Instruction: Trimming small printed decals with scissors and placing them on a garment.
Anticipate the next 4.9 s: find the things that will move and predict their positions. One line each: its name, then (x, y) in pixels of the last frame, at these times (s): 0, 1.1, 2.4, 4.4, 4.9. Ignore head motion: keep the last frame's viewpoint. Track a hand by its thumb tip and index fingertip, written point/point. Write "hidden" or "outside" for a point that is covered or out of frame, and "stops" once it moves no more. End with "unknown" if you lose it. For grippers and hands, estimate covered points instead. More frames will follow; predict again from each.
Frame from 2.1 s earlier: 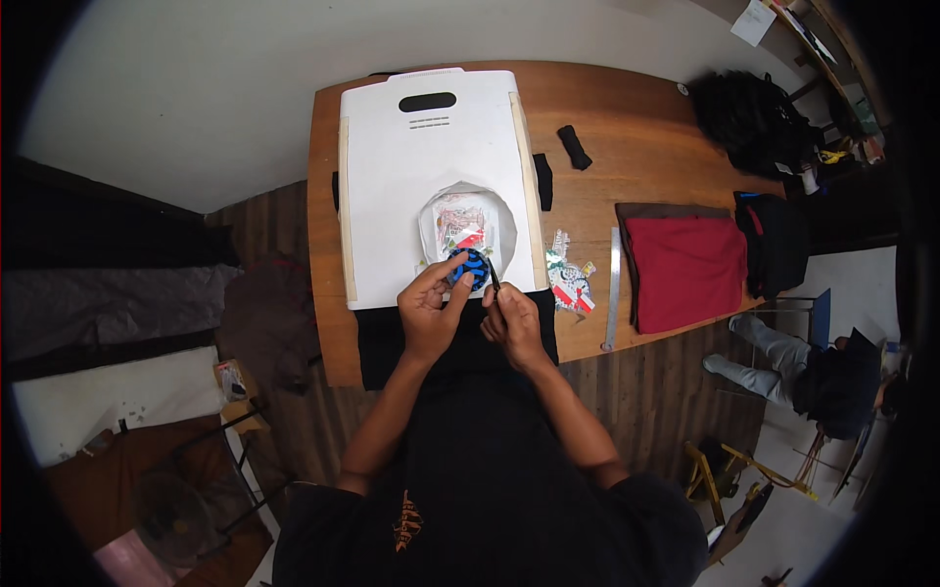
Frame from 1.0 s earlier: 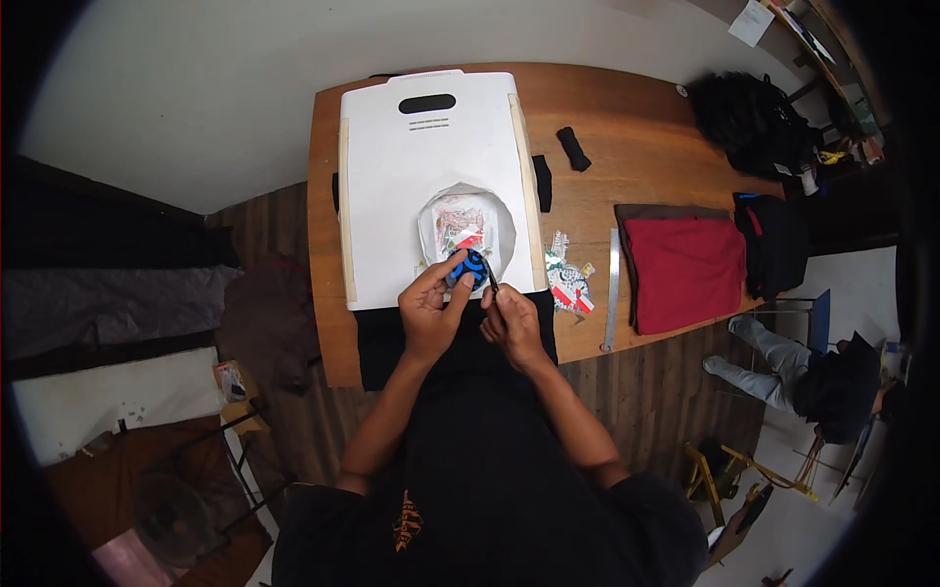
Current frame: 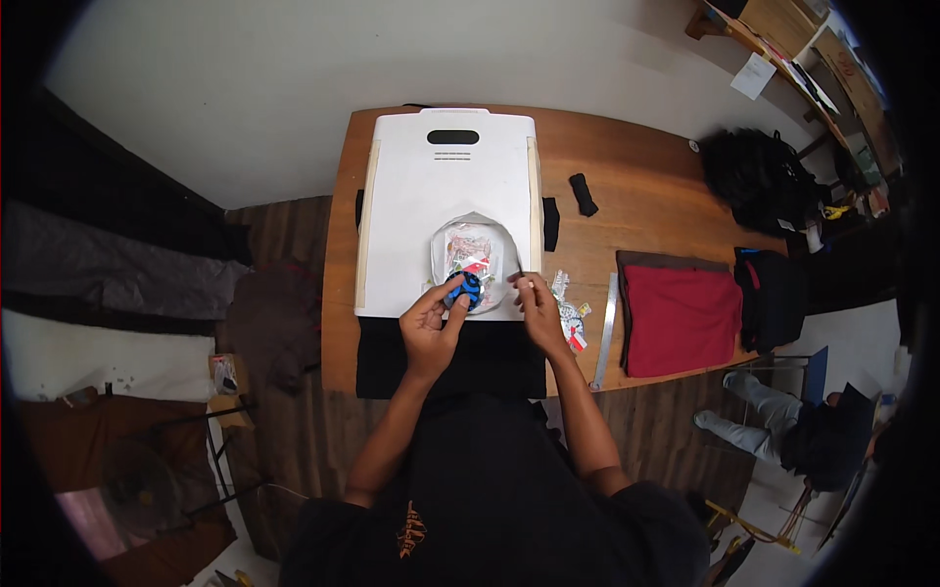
small black thread snips: (521, 274) (518, 293) (512, 303) stops
round blue and black decal: (464, 291) (492, 291) (488, 298) stops
left hand: (459, 298)/(455, 274) (485, 297)/(482, 276) (482, 305)/(480, 284) stops
right hand: (517, 279)/(510, 282) (521, 300)/(509, 315) (517, 306)/(502, 325) stops

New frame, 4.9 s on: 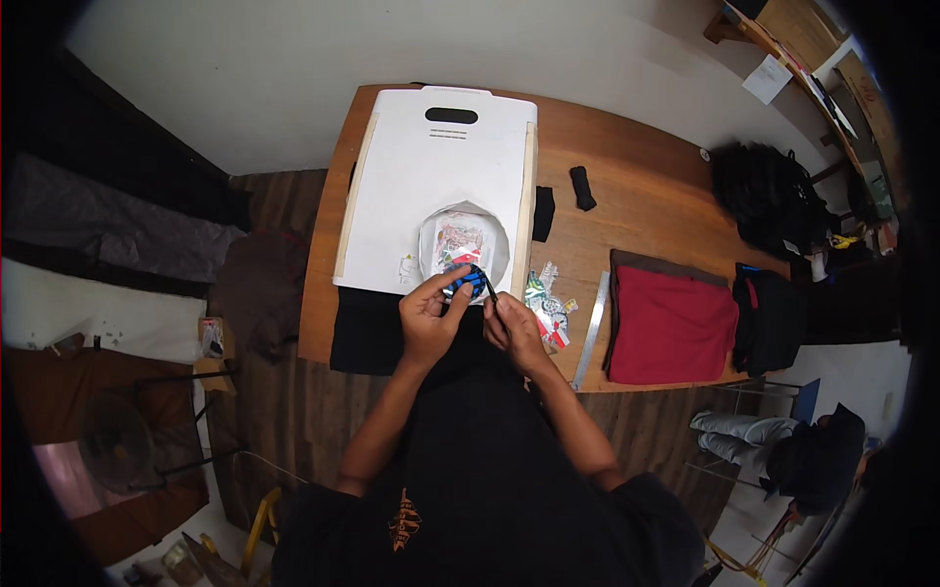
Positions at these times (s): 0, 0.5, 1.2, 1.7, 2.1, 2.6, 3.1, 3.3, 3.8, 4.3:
small black thread snips: (491, 292) (490, 291) (491, 292) hidden hidden hidden (493, 289) (499, 296) (511, 312) (579, 311)
round blue and black decal: (466, 283) (466, 282) (466, 279) (466, 279) (466, 280) (469, 281) (469, 280) (469, 283) (482, 305) (559, 307)

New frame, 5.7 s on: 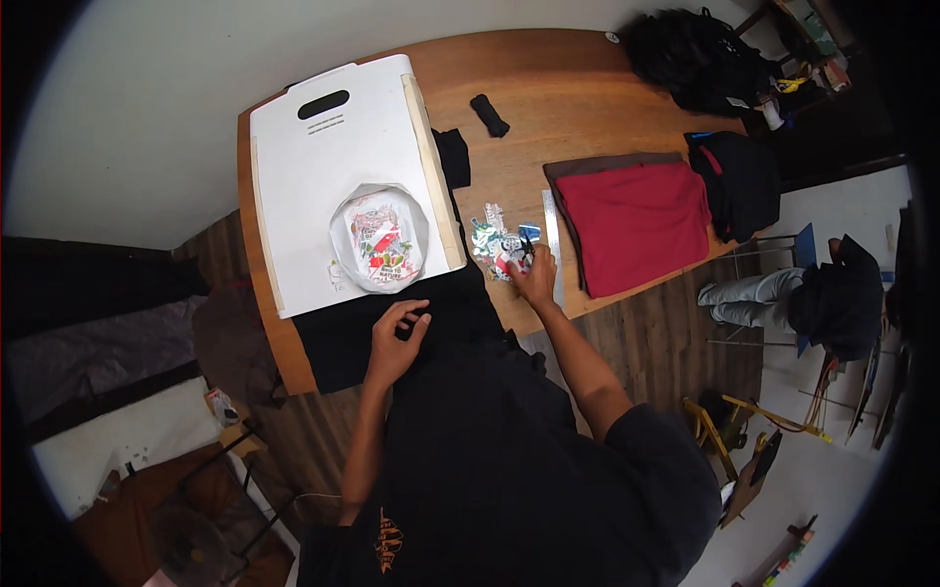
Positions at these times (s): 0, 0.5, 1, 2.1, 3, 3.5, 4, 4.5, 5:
small black thread snips: (529, 248) (529, 250) (519, 262) (520, 276) (454, 260) (443, 244) (433, 238) (473, 246) (538, 252)
small yellowish printed decal: hidden hidden hidden hidden (419, 265) (393, 255) (390, 266) (440, 244) (524, 268)
left hand: (421, 316)/(420, 301) (424, 315)/(425, 298) (423, 315)/(422, 299) (429, 318)/(429, 303) (404, 263)/(400, 243) (374, 255)/(373, 242) (387, 266)/(372, 248) (414, 280)/(400, 255) (426, 315)/(411, 287)
right hand: (510, 258)/(527, 242) (514, 252)/(523, 248) (502, 268)/(518, 251) (504, 281)/(511, 270) (431, 266)/(427, 250) (415, 259)/(411, 253) (401, 252)/(402, 251) (448, 242)/(448, 241) (519, 244)/(519, 250)

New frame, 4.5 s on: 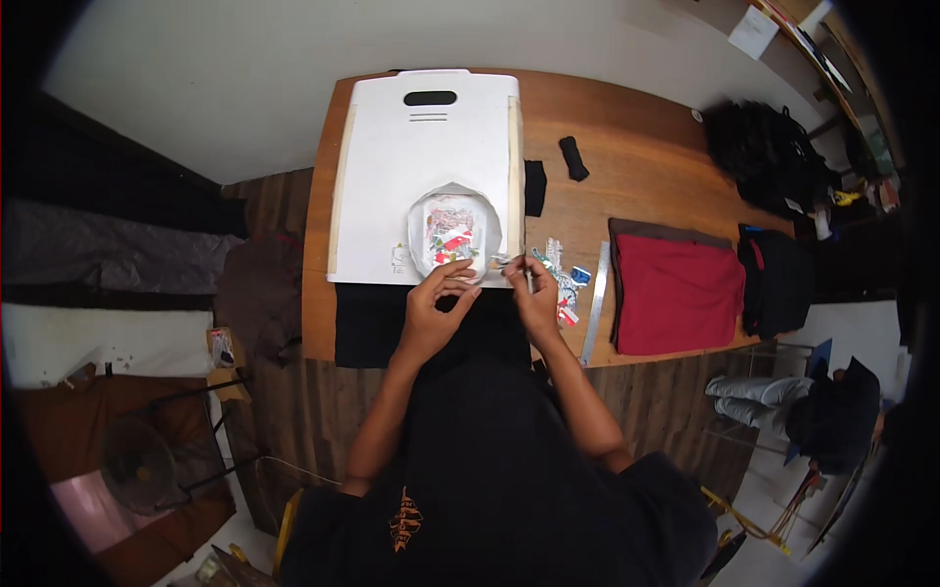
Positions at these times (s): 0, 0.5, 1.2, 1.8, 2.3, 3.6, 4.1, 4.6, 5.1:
small black thread snips: (529, 274) (577, 299) (572, 314) (556, 303) (567, 294) (482, 272) (499, 267) (503, 259) (487, 259)
small yellowish printed decal: (502, 263) (560, 311) hidden hidden hidden hidden hidden hidden hidden
red and white flag decal: (553, 296) (553, 296) (553, 296) (553, 295) (557, 281) (448, 251) (445, 251) (457, 256) (442, 248)
left hand: (469, 288)/(463, 262) (468, 324)/(463, 294) (459, 313)/(460, 293) (459, 316)/(460, 297) (470, 310)/(471, 291) (443, 250)/(440, 227) (438, 250)/(424, 222) (452, 264)/(448, 243) (437, 250)/(433, 228)
right hand: (507, 264)/(507, 263) (561, 287)/(560, 293) (552, 314)/(564, 307) (542, 302)/(554, 291) (544, 288)/(557, 275) (464, 269)/(452, 246) (472, 259)/(474, 244) (472, 262)/(476, 260) (489, 262)/(468, 269)

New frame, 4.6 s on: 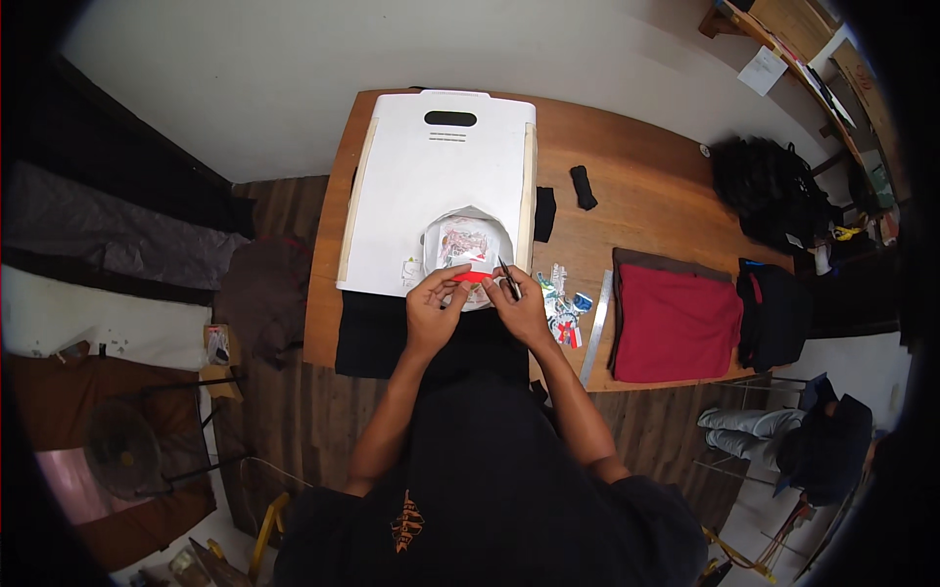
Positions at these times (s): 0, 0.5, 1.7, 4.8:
small black thread snips: (510, 280) (494, 279) (487, 282) (488, 287)
left hand: (459, 281)/(458, 261) (447, 267)/(445, 245) (444, 269)/(438, 246) (455, 278)/(448, 255)
right hand: (479, 281)/(483, 279) (497, 282)/(475, 287) (493, 289)/(470, 303) (491, 296)/(471, 310)

